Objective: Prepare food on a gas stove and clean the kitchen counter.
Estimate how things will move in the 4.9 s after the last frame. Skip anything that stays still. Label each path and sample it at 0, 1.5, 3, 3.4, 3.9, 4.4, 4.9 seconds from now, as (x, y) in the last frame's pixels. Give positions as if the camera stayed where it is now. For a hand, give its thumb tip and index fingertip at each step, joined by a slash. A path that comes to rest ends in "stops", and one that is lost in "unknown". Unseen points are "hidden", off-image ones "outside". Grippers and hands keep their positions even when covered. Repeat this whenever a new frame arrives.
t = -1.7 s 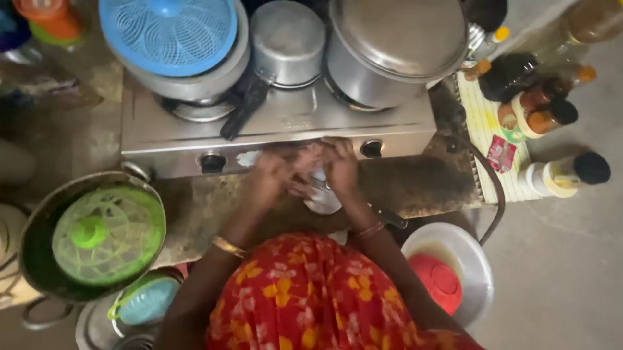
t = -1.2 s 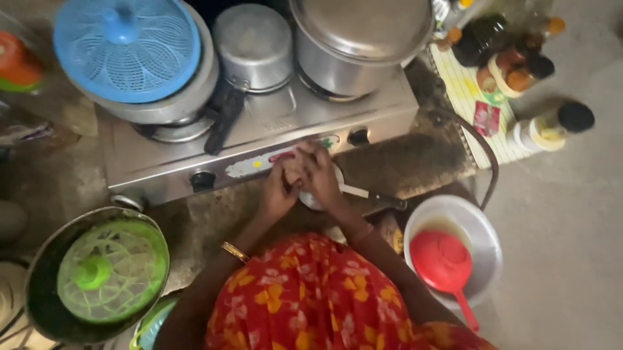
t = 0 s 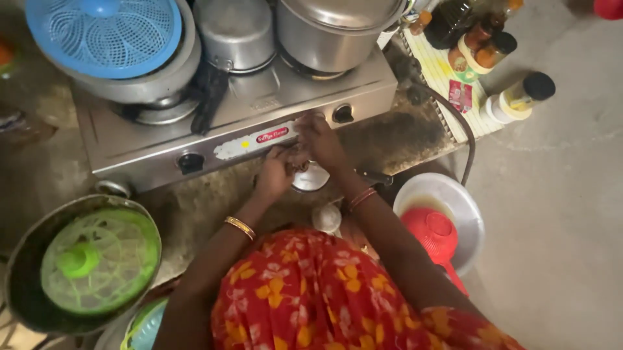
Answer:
pink cleaning cloth: (297, 158) (227, 144) (216, 178) (242, 167) (297, 166) (307, 153) (308, 154)
small pressure cooker lid with long handle: (310, 173) (310, 173) (310, 173) (300, 169) (346, 149) (349, 143) (349, 143)
left hand: (290, 166)/(295, 148) (241, 157)/(232, 142) (207, 175)/(199, 174) (244, 161)/(233, 161) (286, 155)/(289, 155) (293, 161)/(292, 156) (296, 173)/(294, 164)
right hand: (308, 128)/(308, 121) (299, 134)/(290, 118) (287, 133)/(283, 113) (310, 183)/(301, 176) (355, 148)/(342, 141) (327, 129)/(330, 122) (320, 133)/(322, 128)

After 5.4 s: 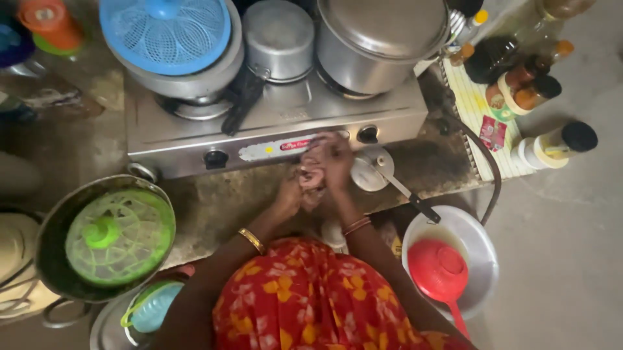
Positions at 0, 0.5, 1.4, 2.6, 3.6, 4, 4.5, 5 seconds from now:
pink cleaning cloth: (312, 171) (286, 174) (315, 164) (316, 158) (375, 172) (366, 177) (350, 184) (335, 136)
left hand: (303, 173)/(308, 170) (274, 167)/(285, 163) (295, 169)/(299, 165) (306, 167)/(309, 165) (371, 173)/(368, 166) (363, 180)/(362, 174) (346, 186)/(349, 181) (322, 168)/(320, 153)
right hand: (326, 142)/(325, 139) (299, 147)/(298, 142) (352, 132)/(354, 125) (328, 152)/(338, 126) (402, 132)/(403, 127) (384, 137)/(382, 128) (360, 150)/(367, 143) (342, 130)/(346, 123)

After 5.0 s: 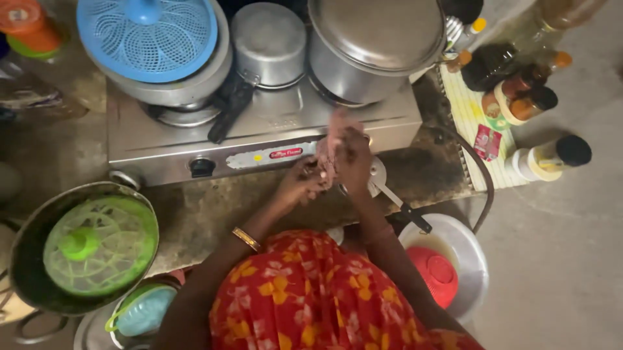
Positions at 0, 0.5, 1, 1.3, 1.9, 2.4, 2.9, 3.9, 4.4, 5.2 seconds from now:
pink cleaning cloth: (332, 146) (318, 159) (264, 158) (276, 184) (196, 200) (185, 188) (242, 180) (280, 156) (330, 147) (203, 141)
left hand: (318, 178)/(316, 161) (307, 175)/(309, 171) (276, 181)/(287, 182) (281, 184)/(284, 181) (176, 205)/(178, 195) (190, 192)/(169, 184) (245, 195)/(223, 179) (219, 185)/(219, 175) (257, 177)/(254, 158) (203, 156)/(198, 145)
right hand: (340, 141)/(343, 134) (320, 140)/(317, 121) (269, 157)/(250, 147) (278, 176)/(262, 175) (220, 205)/(201, 197) (253, 180)/(244, 176) (251, 186)/(241, 162) (277, 173)/(265, 145) (326, 143)/(322, 129) (236, 161)/(229, 145)

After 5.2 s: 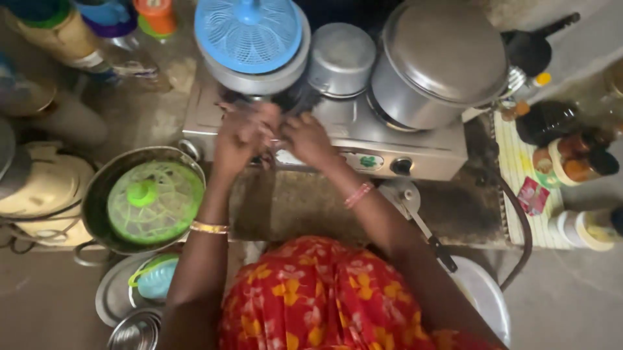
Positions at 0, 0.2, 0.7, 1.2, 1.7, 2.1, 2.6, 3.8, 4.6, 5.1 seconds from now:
pink cleaning cloth: (260, 121) (253, 130) (266, 123) (271, 121) (271, 117) (282, 109) (304, 125) (287, 150) (396, 141) (378, 138)
small aluminium pressure cooker pot with black handle: (341, 60) (339, 54) (340, 54) (342, 53) (342, 53) (346, 50) (344, 53) (344, 60) (343, 55) (341, 48)
left hand: (257, 133)/(256, 123) (244, 141)/(244, 119) (268, 135)/(261, 121) (305, 122)/(300, 114) (310, 112)/(302, 106) (318, 109)/(317, 98) (318, 130)/(312, 123) (289, 169)/(293, 166) (347, 154)/(349, 145) (308, 153)/(311, 140)
right hand: (281, 147)/(279, 131) (308, 146)/(310, 139) (312, 149)/(311, 141) (313, 146)/(313, 136) (315, 147)/(316, 138) (355, 140)/(355, 130) (357, 144)/(356, 134) (292, 159)/(278, 140) (384, 151)/(390, 131) (368, 148)/(365, 135)

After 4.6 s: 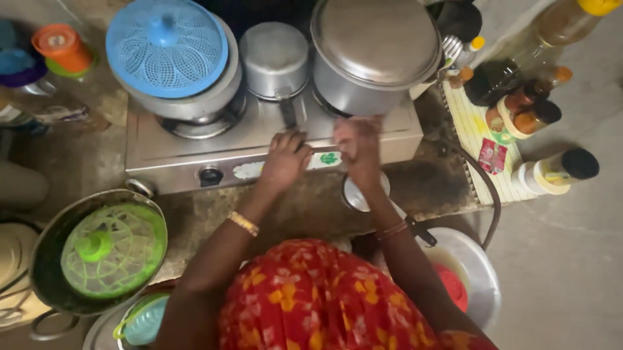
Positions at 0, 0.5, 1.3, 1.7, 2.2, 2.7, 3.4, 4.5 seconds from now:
pink cleaning cloth: (352, 133) (334, 135) (386, 128) (378, 136) (320, 143) (306, 139) (282, 194) (294, 100)
small aluminium pressure cooker pot with black handle: (275, 60) (270, 54) (272, 57) (272, 57) (272, 57) (272, 57) (267, 60) (443, 173)
left hand: (309, 157)/(308, 148) (268, 166)/(268, 152) (260, 186)/(267, 177) (266, 188)/(273, 180) (317, 156)/(306, 128) (319, 160)/(307, 125) (282, 216)/(284, 187) (293, 122)/(287, 84)
right hand: (344, 145)/(344, 125) (327, 147)/(321, 135) (376, 133)/(372, 119) (381, 143)/(388, 130) (317, 150)/(313, 134) (300, 146)/(299, 116) (249, 132)/(258, 103) (449, 219)/(466, 205)

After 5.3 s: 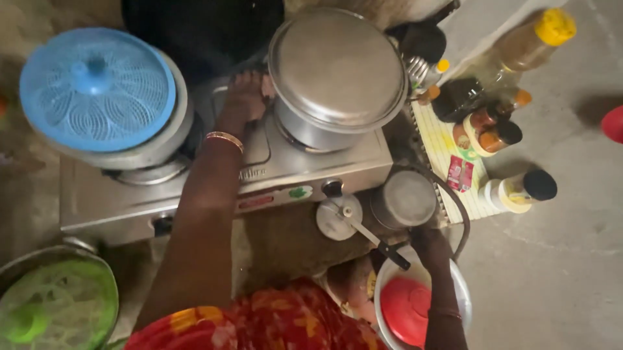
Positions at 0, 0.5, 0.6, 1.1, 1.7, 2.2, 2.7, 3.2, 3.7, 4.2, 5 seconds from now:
pink cleaning cloth: (259, 89) (255, 143) (260, 166) (237, 172) (228, 92) (271, 160) (263, 83) (258, 72) (270, 164) (372, 150) (299, 165)
left hand: (267, 98)/(259, 74) (267, 159)/(244, 132) (269, 182)/(246, 154) (254, 189)/(223, 140) (238, 176)/(229, 146) (226, 170)/(215, 143) (226, 171)/(217, 145) (223, 169)/(217, 148) (216, 170)/(209, 150) (256, 179)/(249, 163) (252, 175)/(246, 151)
right hand: (412, 243)/(416, 230) (363, 225)/(362, 212) (333, 220)/(329, 208) (241, 179)/(235, 153) (230, 119)/(221, 90) (279, 166)/(275, 155) (254, 96)/(259, 73) (253, 73)/(261, 63) (276, 170)/(269, 156) (369, 154)/(371, 140) (292, 180)/(288, 165)

